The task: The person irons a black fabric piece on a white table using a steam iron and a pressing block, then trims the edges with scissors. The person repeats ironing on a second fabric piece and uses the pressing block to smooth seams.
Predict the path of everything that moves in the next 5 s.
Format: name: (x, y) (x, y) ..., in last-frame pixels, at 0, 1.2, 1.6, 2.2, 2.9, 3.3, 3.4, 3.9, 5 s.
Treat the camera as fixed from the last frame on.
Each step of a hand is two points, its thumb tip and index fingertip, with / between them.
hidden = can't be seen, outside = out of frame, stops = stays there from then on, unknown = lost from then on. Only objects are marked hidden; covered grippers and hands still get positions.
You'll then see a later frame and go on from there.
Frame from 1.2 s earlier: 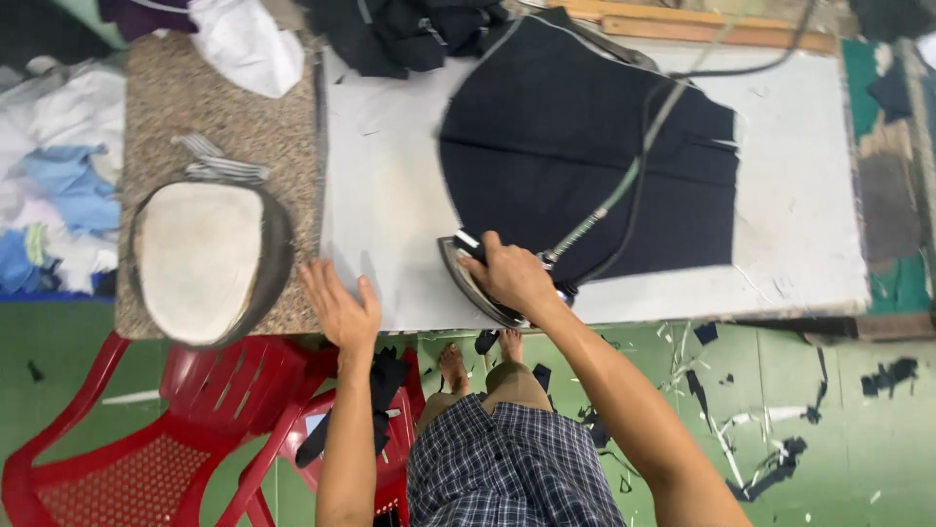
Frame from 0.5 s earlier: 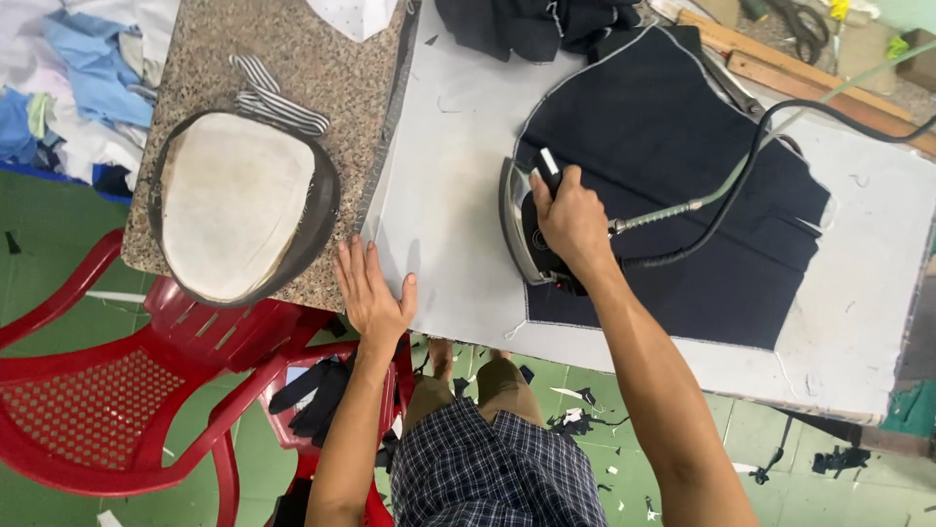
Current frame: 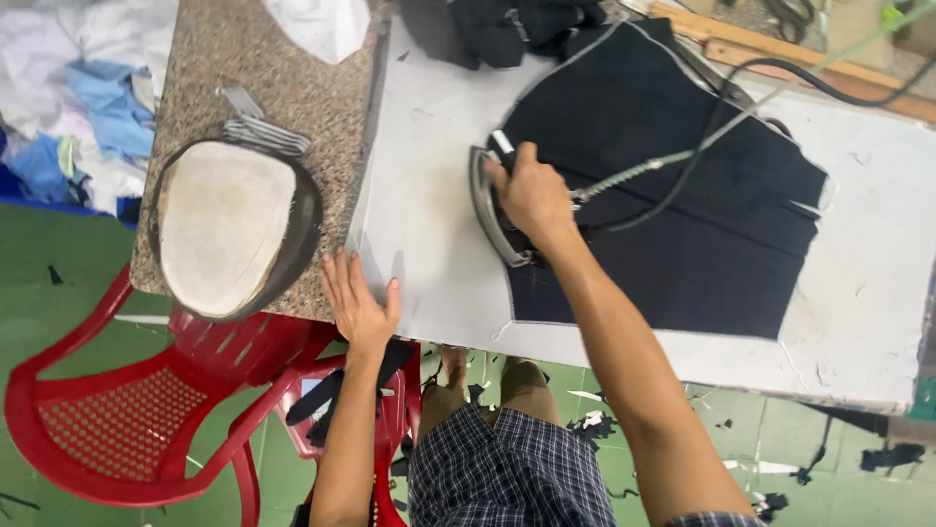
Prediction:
steam iron: (510, 205) (809, 329) (794, 353) (787, 352) (790, 354) (801, 348) (808, 347) (858, 340) (624, 281)
black fabric piece: (661, 190) (661, 190) (661, 190) (650, 233) stops
black rectangular pressing block: (655, 31) (655, 31) (655, 31) (655, 31) (630, 68) (677, 275) (678, 299) (761, 323) (403, 261)
left hand: (397, 278)/(357, 252) (579, 276)/(557, 238) (605, 211)/(601, 168) (624, 149)/(622, 132) (628, 95)/(639, 51) (638, 289)/(681, 265) (642, 313)/(680, 294) (732, 338)/(761, 315) (426, 274)/(397, 258)
right hand: (495, 167)/(523, 164) (805, 299)/(812, 305) (825, 318)/(827, 340) (840, 328)/(829, 356) (843, 330)/(833, 351) (839, 328)/(843, 350) (844, 327)/(850, 349) (895, 319)/(905, 338) (605, 266)/(620, 245)

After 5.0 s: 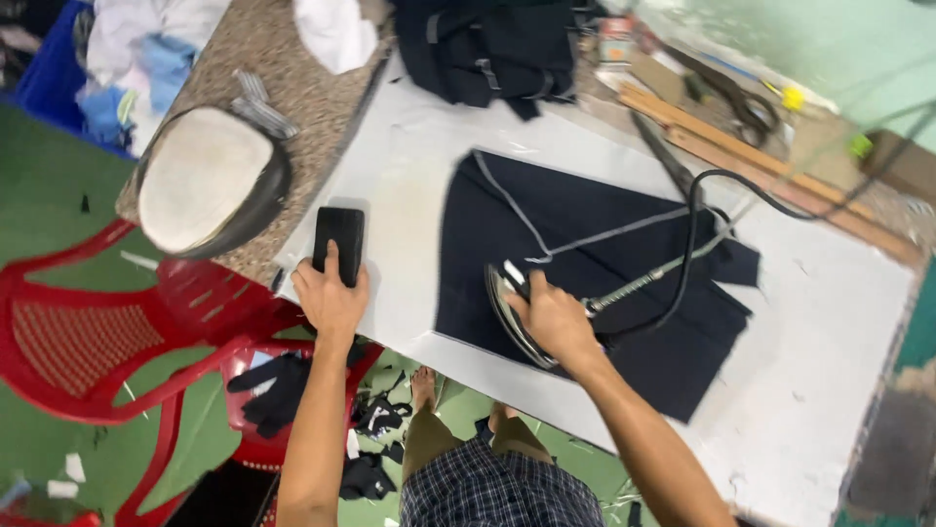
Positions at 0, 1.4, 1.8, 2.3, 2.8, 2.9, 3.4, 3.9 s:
steam iron: (526, 315) (425, 302) stops
black rectangular pressing block: (338, 246) (241, 239) (195, 234) (134, 188) (143, 189) stops
left hand: (360, 265)/(334, 242) (341, 257)/(317, 230) (307, 239)/(287, 205) (234, 194)/(202, 165) stops
right hand: (509, 294)/(535, 282) (413, 269)/(447, 270) (408, 276)/(444, 275) (406, 280)/(441, 277) stops

